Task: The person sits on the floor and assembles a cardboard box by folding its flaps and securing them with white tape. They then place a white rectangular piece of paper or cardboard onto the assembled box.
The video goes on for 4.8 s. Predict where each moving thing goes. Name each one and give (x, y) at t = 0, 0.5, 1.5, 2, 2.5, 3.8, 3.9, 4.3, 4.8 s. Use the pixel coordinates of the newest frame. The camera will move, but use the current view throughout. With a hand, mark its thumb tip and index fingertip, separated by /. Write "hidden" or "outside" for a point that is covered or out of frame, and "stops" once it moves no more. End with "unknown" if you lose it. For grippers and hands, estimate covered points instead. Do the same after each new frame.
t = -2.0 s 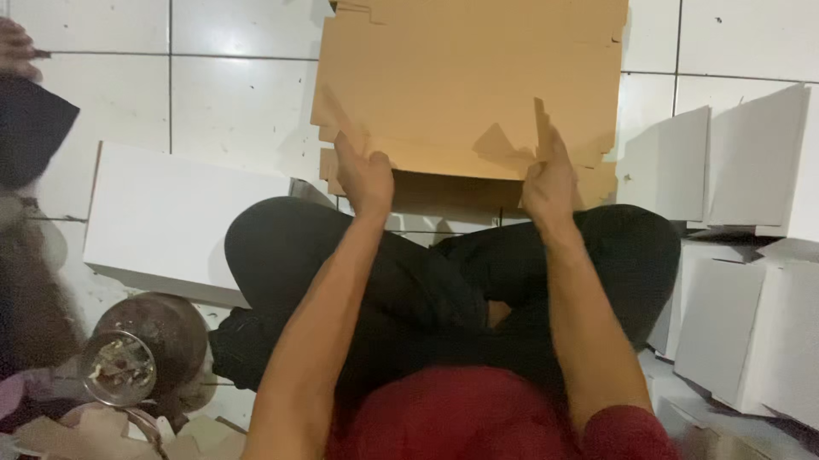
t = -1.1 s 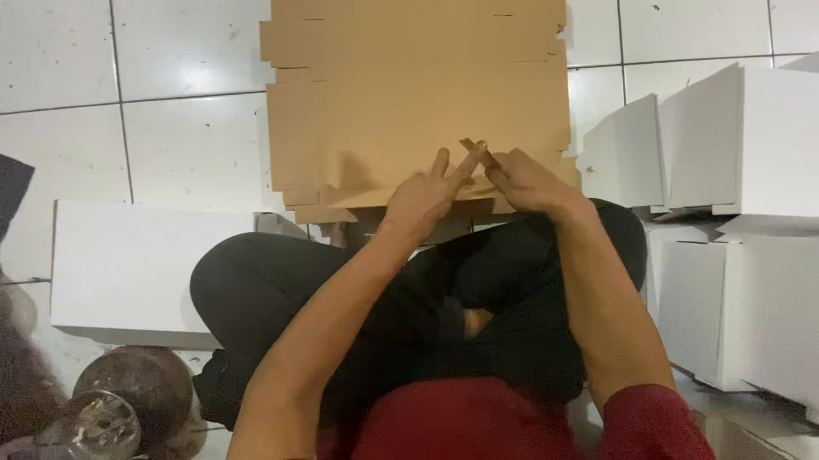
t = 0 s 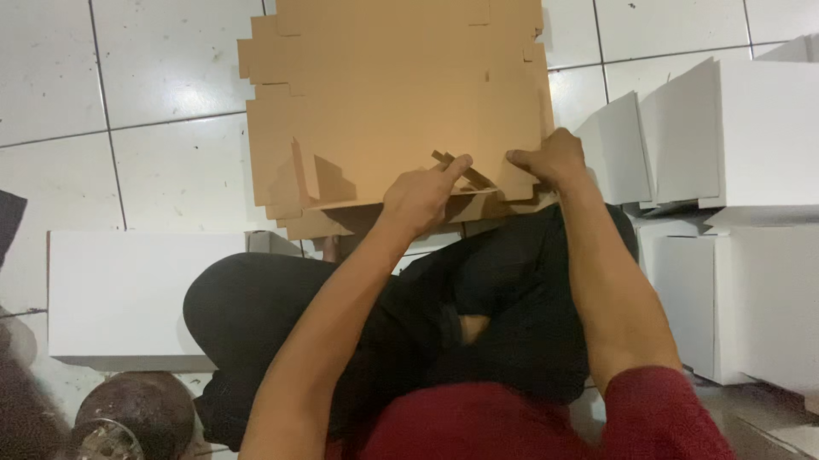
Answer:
left hand: (433, 196)/(467, 158) (436, 192)/(467, 154) (435, 196)/(467, 155) (435, 191)/(471, 152) (440, 194)/(478, 151) (475, 193)/(498, 151) (472, 192)/(496, 152) (472, 193)/(485, 156) (496, 159)/(475, 139)
right hand: (508, 158)/(545, 146) (488, 148)/(497, 150) (521, 182)/(516, 181) (507, 182)/(500, 183) (501, 181)/(500, 180) (504, 183)/(497, 182) (503, 183)/(497, 182) (502, 183)/(494, 181) (479, 180)/(485, 145)

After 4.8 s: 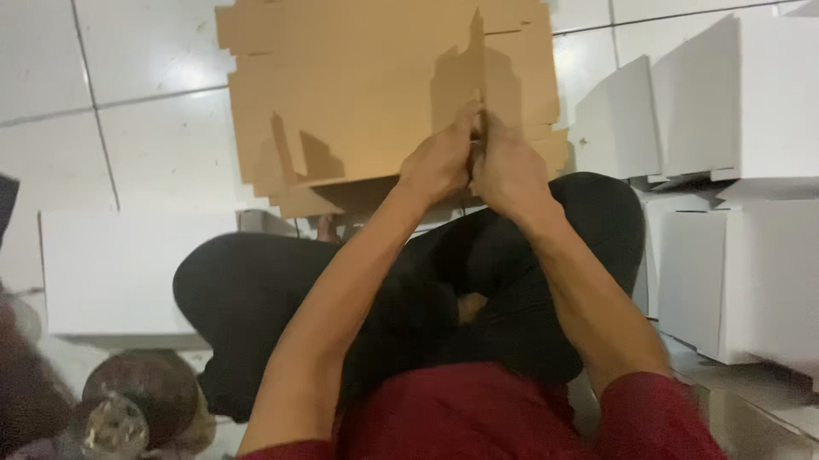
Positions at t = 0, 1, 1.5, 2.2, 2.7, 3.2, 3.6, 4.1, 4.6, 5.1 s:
brown die-cut cardboard box blank: (376, 77) (428, 68) (431, 70) (429, 70) (421, 77) (418, 82) (420, 79) (434, 84) (430, 83) (417, 83)
left hand: (492, 128)/(471, 107) (331, 143)/(271, 134) (347, 139)/(294, 130) (352, 175)/(348, 141) (328, 190)/(335, 174) (315, 189)/(322, 175) (315, 176)/(317, 174) (345, 200)/(352, 191) (365, 202)/(379, 177) (312, 177)/(302, 165)
right hand: (475, 152)/(482, 114) (556, 125)/(565, 144) (556, 132)/(566, 151) (368, 202)/(350, 165) (362, 177)/(367, 161) (342, 177)/(360, 154) (358, 184)/(371, 166) (391, 197)/(380, 171) (378, 196)/(378, 181) (355, 194)/(355, 177)

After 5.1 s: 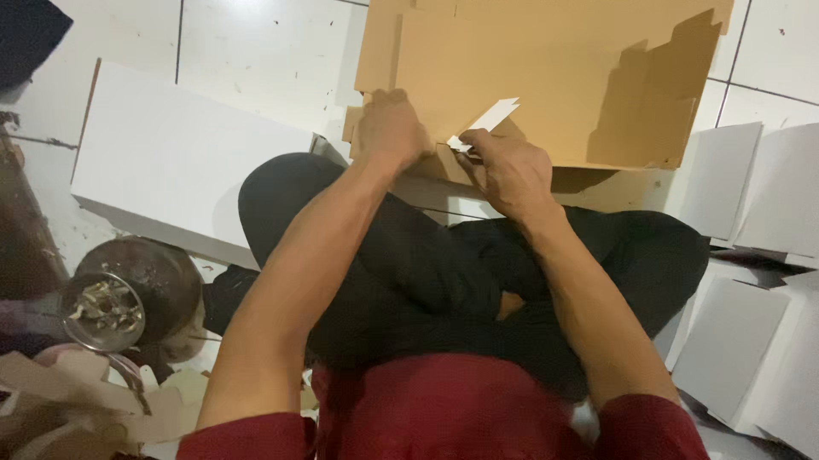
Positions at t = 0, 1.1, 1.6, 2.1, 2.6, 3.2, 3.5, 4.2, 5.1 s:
left hand: (410, 126)/(401, 110) (432, 138)/(436, 136) (427, 140)/(435, 139) (439, 136)/(439, 136) (438, 133)/(439, 135) (442, 132)/(438, 137) (445, 132)/(439, 138) (449, 134)/(446, 135) (440, 137)/(442, 133)
right hand: (461, 158)/(466, 142) (470, 157)/(471, 137) (483, 156)/(472, 135) (475, 156)/(474, 137) (474, 155)/(475, 137) (481, 155)/(472, 134) (477, 153)/(471, 135) (477, 150)/(475, 131) (473, 133)/(471, 118)

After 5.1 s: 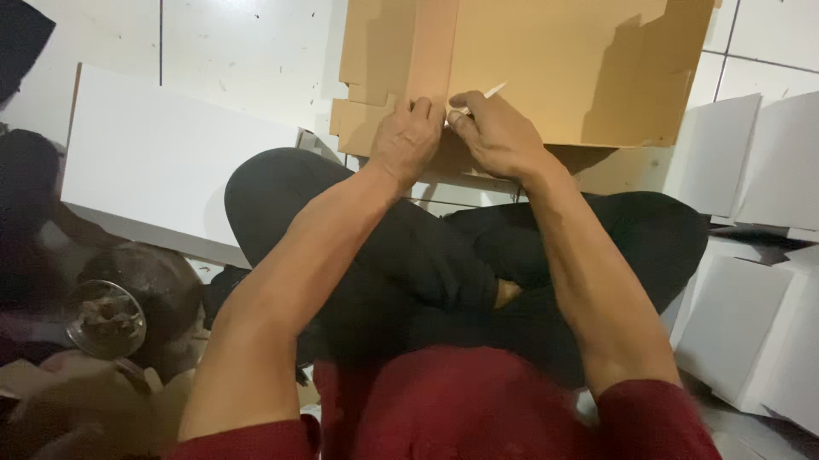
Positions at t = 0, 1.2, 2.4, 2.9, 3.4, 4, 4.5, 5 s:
brown die-cut cardboard box blank: (561, 54) outside outside outside outside outside outside outside
left hand: (427, 125)/(428, 121) (427, 116)/(429, 122) (424, 119)/(427, 124) (432, 115)/(438, 104) (429, 107)/(430, 116) (426, 113)/(431, 127) (434, 119)/(437, 109) (431, 116)/(432, 116)
right hand: (457, 119)/(455, 103) (461, 106)/(458, 98) (454, 102)/(455, 81) (451, 99)/(452, 70) (450, 96)/(456, 97) (448, 94)/(452, 66) (448, 96)/(454, 66) (444, 102)/(460, 80)

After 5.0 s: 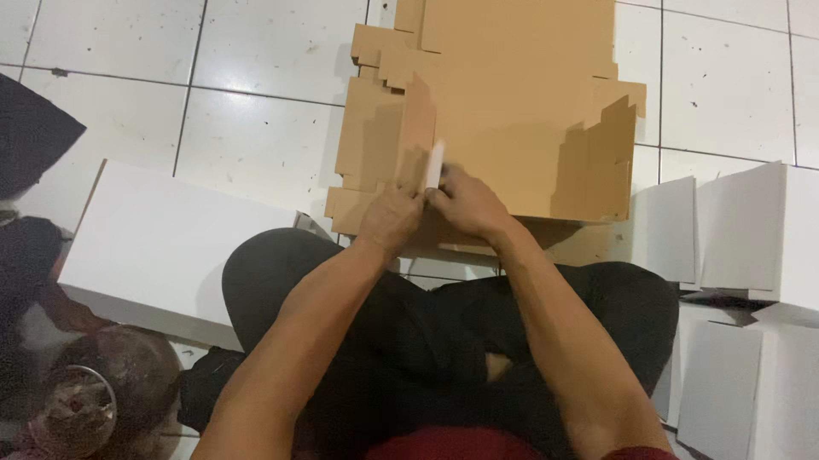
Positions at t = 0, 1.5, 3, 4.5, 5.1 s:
right hand: (424, 190)/(437, 172) (422, 182)/(428, 184) (420, 190)/(427, 192) (423, 190)/(429, 187) (425, 190)/(420, 182)

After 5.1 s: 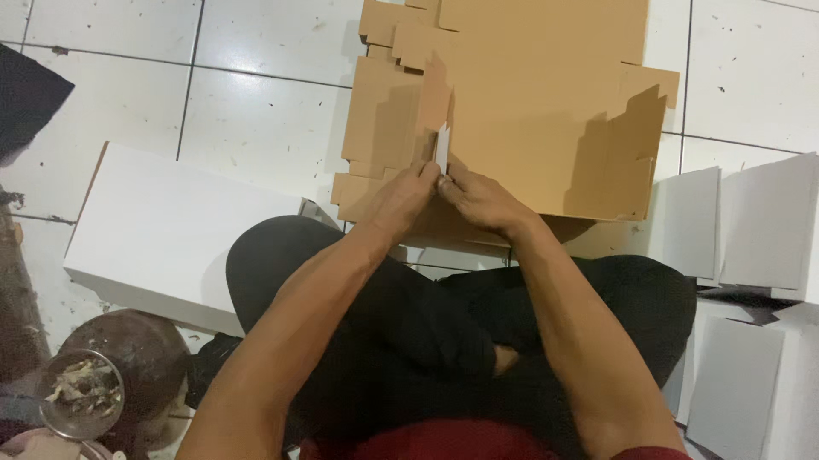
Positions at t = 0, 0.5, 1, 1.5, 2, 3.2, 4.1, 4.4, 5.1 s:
left hand: (416, 197)/(429, 181) (421, 188)/(425, 180) (417, 181)/(427, 163) (415, 173)/(406, 148) (429, 173)/(435, 144) (411, 173)/(410, 172) (420, 219)/(429, 196) (422, 224)/(433, 190) (428, 215)/(439, 196)
right hand: (434, 177)/(430, 169) (428, 193)/(421, 163) (439, 183)/(431, 158) (440, 183)/(433, 161) (449, 179)/(438, 140) (457, 207)/(458, 182) (447, 208)/(449, 186) (452, 209)/(460, 197) (458, 208)/(449, 186)

